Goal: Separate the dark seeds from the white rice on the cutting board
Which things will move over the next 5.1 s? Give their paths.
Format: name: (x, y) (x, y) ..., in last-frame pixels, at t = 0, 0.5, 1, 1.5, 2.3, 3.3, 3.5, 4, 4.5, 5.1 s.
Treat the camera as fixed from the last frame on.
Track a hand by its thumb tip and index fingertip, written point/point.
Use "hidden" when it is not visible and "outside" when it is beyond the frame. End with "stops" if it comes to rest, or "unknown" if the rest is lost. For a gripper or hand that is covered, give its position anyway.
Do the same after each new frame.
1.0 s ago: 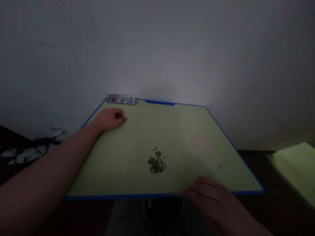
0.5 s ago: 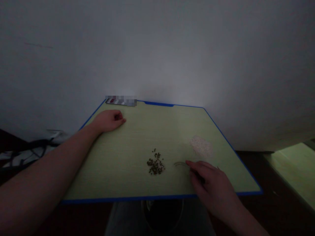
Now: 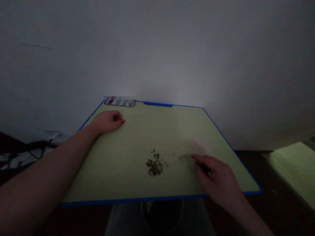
clear plastic protractor: (189, 163) (189, 152) (175, 130) (174, 137) (180, 166) (181, 171) (178, 169) (180, 167) (183, 168) (178, 170)
right hand: (195, 165)/(187, 158) (196, 152)/(190, 146) (173, 126)/(173, 123) (179, 139)/(172, 133) (188, 168)/(177, 160) (188, 171)/(177, 164) (186, 170)/(177, 162) (186, 168)/(177, 160) (190, 167)/(182, 160) (186, 171)/(175, 163)

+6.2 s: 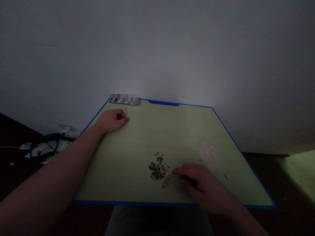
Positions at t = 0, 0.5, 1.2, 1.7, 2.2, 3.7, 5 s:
clear plastic protractor: (174, 182) (175, 197) (183, 170) (185, 165) (190, 160) (178, 174) (157, 148)
right hand: (185, 180)/(170, 176) (188, 192)/(171, 190) (191, 172)/(183, 161) (193, 165)/(187, 155) (198, 162)/(191, 154) (187, 175)/(177, 166) (166, 149)/(157, 144)

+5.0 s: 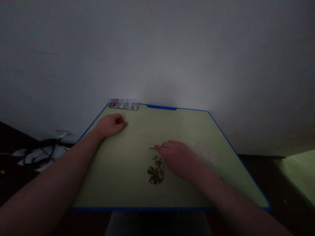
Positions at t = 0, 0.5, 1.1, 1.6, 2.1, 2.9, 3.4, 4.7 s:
clear plastic protractor: (156, 152) (170, 155) (176, 174) (164, 153) (135, 169) (167, 188) (116, 176) (152, 186)
pile of dark seeds: (156, 173) (156, 173) (156, 173) (156, 173) (155, 178) (154, 182) (154, 182) (152, 185)
right hand: (164, 153)/(155, 149) (178, 159)/(169, 153) (185, 173)/(176, 165) (171, 154)/(163, 147) (144, 163)/(133, 161) (175, 186)/(162, 179) (124, 167)/(113, 170) (165, 181)/(153, 181)

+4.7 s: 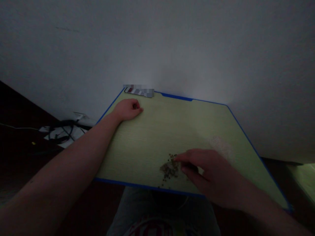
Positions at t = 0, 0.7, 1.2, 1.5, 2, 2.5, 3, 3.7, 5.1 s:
clear plastic protractor: (171, 170) (181, 179) (178, 180) (177, 177) (168, 182) (158, 182) (175, 191) (194, 164) (192, 181)
right hand: (184, 167)/(172, 166) (190, 179)/(177, 173) (188, 179)/(175, 174) (185, 178)/(172, 172) (182, 179)/(167, 178) (153, 213)/(151, 213) (180, 219)/(172, 222) (203, 159)/(192, 156) (202, 177)/(190, 172)

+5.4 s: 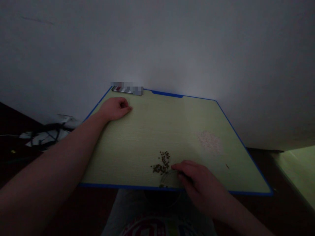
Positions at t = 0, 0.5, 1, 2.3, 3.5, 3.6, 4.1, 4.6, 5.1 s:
clear plastic protractor: (172, 179) (171, 179) (177, 180) (177, 173) (177, 172) (176, 173) (174, 173) (173, 174) (165, 175)
right hand: (182, 175)/(169, 171) (182, 175)/(169, 170) (188, 176)/(176, 172) (187, 171)/(176, 167) (185, 170)/(175, 165) (185, 172)/(174, 167) (184, 171)/(172, 167) (181, 172)/(169, 167) (176, 173)/(160, 168)

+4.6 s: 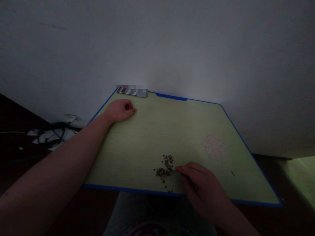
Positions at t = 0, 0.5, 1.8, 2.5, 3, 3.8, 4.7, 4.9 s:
clear plastic protractor: (176, 178) (169, 180) (188, 173) (186, 163) (206, 151) (175, 162) (183, 157) (181, 160)
right hand: (185, 177)/(172, 171) (179, 178)/(164, 171) (198, 174)/(190, 167) (198, 167)/(192, 157) (212, 152)/(209, 146) (184, 163)/(175, 154) (191, 158)/(184, 150) (190, 160)/(182, 152)

